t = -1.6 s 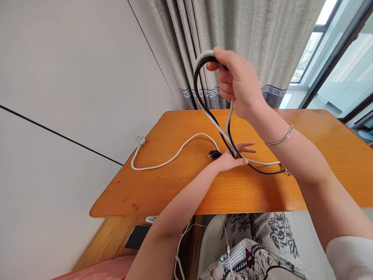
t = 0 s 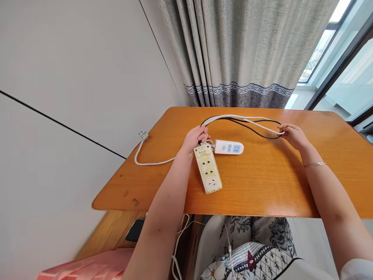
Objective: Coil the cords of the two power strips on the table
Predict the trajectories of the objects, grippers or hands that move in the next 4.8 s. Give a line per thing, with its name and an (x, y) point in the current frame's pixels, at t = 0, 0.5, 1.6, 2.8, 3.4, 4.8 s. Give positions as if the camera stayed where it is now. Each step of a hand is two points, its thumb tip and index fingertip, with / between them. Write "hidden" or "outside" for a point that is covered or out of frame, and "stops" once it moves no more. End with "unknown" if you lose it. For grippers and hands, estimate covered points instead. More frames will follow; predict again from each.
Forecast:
cream-yellow power strip with black cord: (207, 168) (210, 153) (226, 175) (214, 179) (210, 173) (209, 180)
white power strip with blue sockets and white cord: (229, 148) (220, 137) (228, 145) (230, 143) (235, 140) (235, 145)
left hand: (208, 122)/(204, 133) (187, 115)/(189, 126) (213, 146)/(222, 136) (226, 143)/(223, 144) (231, 144)/(233, 141) (240, 162)/(234, 124)
right hand: (281, 129)/(280, 129) (261, 143)/(263, 143) (204, 99)/(214, 115) (230, 134)/(229, 124) (231, 131)/(237, 120) (227, 128)/(236, 132)

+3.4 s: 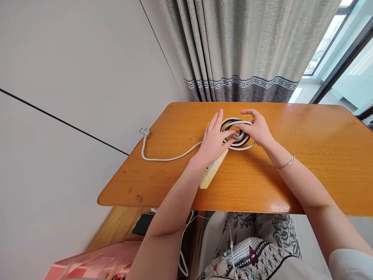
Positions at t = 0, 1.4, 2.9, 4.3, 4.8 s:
cream-yellow power strip with black cord: (212, 170) (213, 176) (288, 137) (270, 171) (257, 162)
white power strip with blue sockets and white cord: (238, 136) (240, 141) (277, 128) (277, 157) (248, 150)
left hand: (234, 139)/(235, 136) (244, 159)/(237, 119) (205, 139)/(199, 142) (253, 160)/(253, 136) (257, 165)/(251, 133)
right hand: (234, 126)/(240, 115) (230, 123)/(239, 127) (362, 74)/(342, 87) (276, 91)/(264, 100) (288, 93)/(276, 100)

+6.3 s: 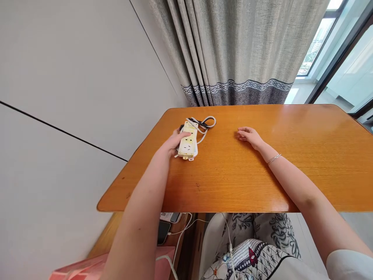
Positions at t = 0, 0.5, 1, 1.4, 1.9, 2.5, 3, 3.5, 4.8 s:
cream-yellow power strip with black cord: (188, 141) (165, 140) (166, 145) (165, 140) stops
white power strip with blue sockets and white cord: (189, 152) (154, 147) stops
left hand: (191, 134)/(185, 128) (171, 135)/(162, 128) (180, 140)/(161, 118) (223, 139)/(220, 124) (236, 145)/(235, 138) stops
right hand: (237, 132)/(239, 130) (235, 134)/(237, 133) (235, 136)/(235, 135) (236, 134)/(236, 133) (237, 135)/(236, 134) (234, 137)/(233, 139) (235, 136)/(235, 141) stops

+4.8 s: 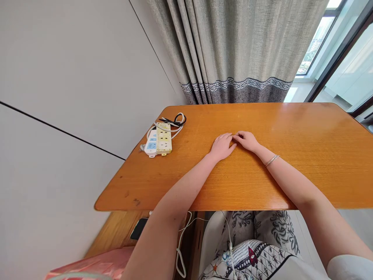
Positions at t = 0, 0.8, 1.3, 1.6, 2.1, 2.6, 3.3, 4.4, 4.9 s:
cream-yellow power strip with black cord: (164, 138) (164, 139) (165, 139) (179, 138) (209, 137) (201, 141) (214, 143) (214, 155) (212, 156)
white power strip with blue sockets and white cord: (151, 143) (151, 143) (152, 142) (166, 139) (198, 132) (200, 133) (200, 142) (195, 148) (196, 148)
left hand: (235, 144)/(234, 137) (181, 118)/(172, 115) (179, 115)/(177, 117) unknown
right hand: (233, 136)/(235, 141) (233, 136)/(236, 140) (233, 137)/(235, 140) (234, 135)/(233, 134) (235, 130)/(230, 123) (236, 125)/(238, 126) (231, 128)/(238, 112) (236, 129)/(238, 129) (237, 123)/(243, 127)

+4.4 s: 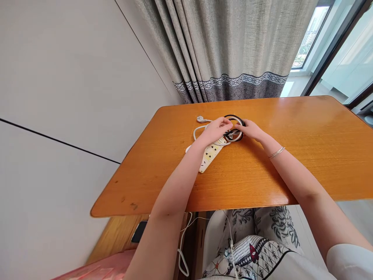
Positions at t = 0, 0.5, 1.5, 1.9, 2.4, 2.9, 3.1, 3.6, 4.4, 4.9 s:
white power strip with blue sockets and white cord: (190, 149) (190, 149) (188, 150) (197, 148) (210, 145) (211, 146) (209, 144) (205, 146) stops
left hand: (232, 125)/(231, 125) (231, 131)/(235, 128) (225, 124)/(222, 128) (225, 115)/(224, 125) (223, 121)/(225, 125) (229, 118)/(231, 119) (226, 115)/(226, 115) (221, 107)/(221, 110) (241, 120)/(241, 123) (231, 127)/(233, 133)
right hand: (232, 127)/(234, 126) (233, 120)/(239, 125) (232, 130)/(234, 126) (239, 121)/(244, 123) (261, 92)/(260, 97) (252, 101)/(249, 99) (251, 103)/(240, 105) (235, 115)/(239, 115) (250, 110)/(255, 110) (272, 99)/(273, 97)

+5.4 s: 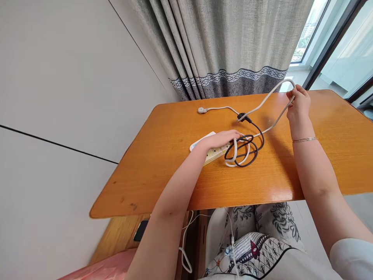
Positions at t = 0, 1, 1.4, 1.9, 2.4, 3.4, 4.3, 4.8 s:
cream-yellow power strip with black cord: (214, 154) (205, 133) (208, 130) (211, 131) (201, 123) (221, 146) (229, 158) (203, 138)
left hand: (239, 135)/(242, 140) (176, 76)/(180, 96) (163, 78)/(174, 89) (162, 81)/(168, 83) (123, 81)/(127, 80) (227, 107)/(224, 116) (226, 99)/(231, 120) (99, 73)/(110, 85)
right hand: (292, 87)/(292, 89) (235, 123)/(225, 119) (239, 125)/(240, 122) (226, 126)/(229, 125) (218, 167)/(220, 165) (241, 122)/(233, 125) (242, 108)/(227, 103) (246, 126)/(246, 130)

